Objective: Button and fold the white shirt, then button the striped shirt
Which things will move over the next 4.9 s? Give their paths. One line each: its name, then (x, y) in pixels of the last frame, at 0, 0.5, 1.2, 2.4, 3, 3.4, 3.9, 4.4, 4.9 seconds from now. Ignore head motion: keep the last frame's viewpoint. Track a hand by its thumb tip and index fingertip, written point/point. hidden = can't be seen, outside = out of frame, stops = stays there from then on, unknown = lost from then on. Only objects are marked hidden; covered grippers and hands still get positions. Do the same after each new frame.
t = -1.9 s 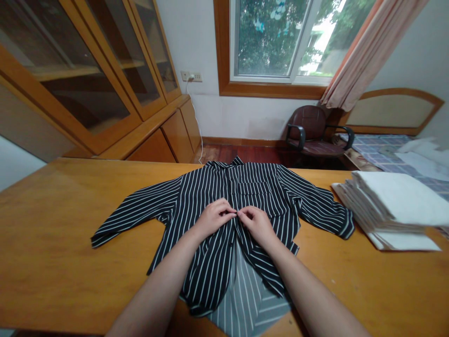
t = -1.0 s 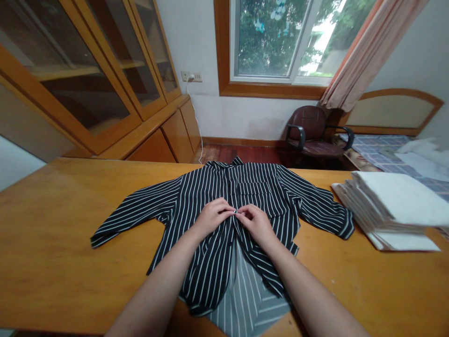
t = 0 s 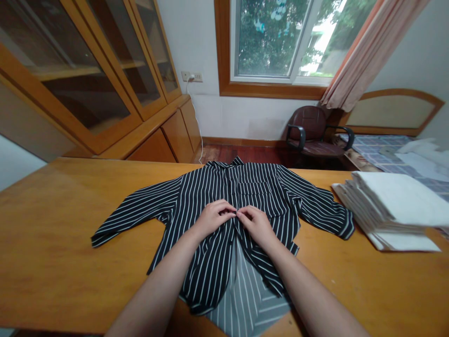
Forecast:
left hand: (235, 213)/(236, 214) (232, 209)/(237, 211) (225, 207)/(230, 202) (225, 208)/(230, 205) stops

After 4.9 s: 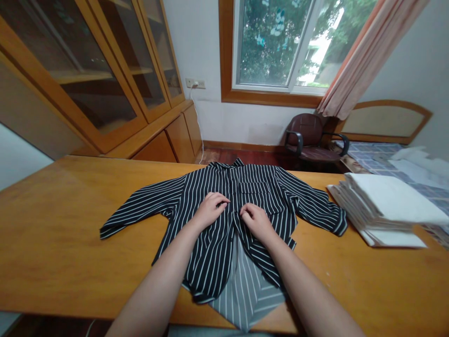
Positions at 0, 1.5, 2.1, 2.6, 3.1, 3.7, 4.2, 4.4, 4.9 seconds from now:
black and white striped shirt: (232, 221) (232, 224) (232, 223) (235, 222) (233, 214) (232, 213) stops
left hand: (226, 203)/(230, 204) (232, 214)/(235, 212) (231, 212)/(234, 206) (229, 225)/(230, 210) unknown
right hand: (245, 213)/(242, 216) (239, 236)/(245, 239) (241, 226)/(246, 238) (249, 219)/(253, 234) (245, 211)/(251, 224) (243, 241)/(245, 235) (246, 226)/(244, 228) (247, 222)/(243, 225) (241, 220)/(239, 223)

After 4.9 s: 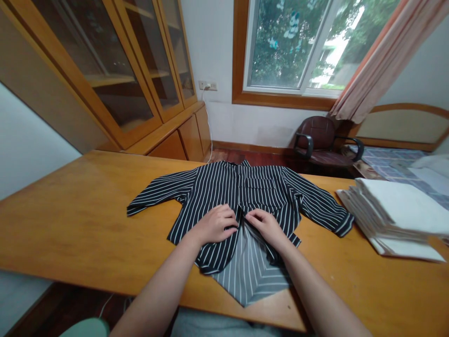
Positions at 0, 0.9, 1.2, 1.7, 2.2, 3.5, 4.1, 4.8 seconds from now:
left hand: (236, 229)/(238, 227) (240, 224)/(243, 222) (241, 224)/(246, 224) (242, 225)/(246, 225) (243, 225)/(246, 224) (242, 222)/(246, 217) (241, 222)/(242, 220) (240, 222)/(242, 221)

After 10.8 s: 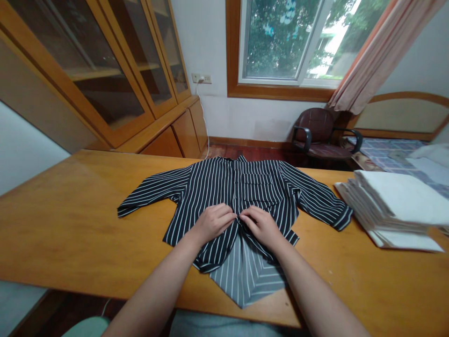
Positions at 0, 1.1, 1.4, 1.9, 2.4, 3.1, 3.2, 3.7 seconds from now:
left hand: (233, 218)/(235, 219) (233, 219)/(235, 219) (233, 218)/(234, 218) (233, 218)/(234, 218) (232, 218)/(234, 217) (230, 219)/(239, 205) (229, 217)/(238, 204) (229, 213)/(237, 201)
right hand: (242, 218)/(239, 220) (240, 222)/(238, 220) (240, 221)/(239, 219) (241, 220)/(237, 218) (242, 217)/(241, 221) (249, 213)/(245, 214) (250, 212)/(247, 214) (244, 225)/(245, 232)

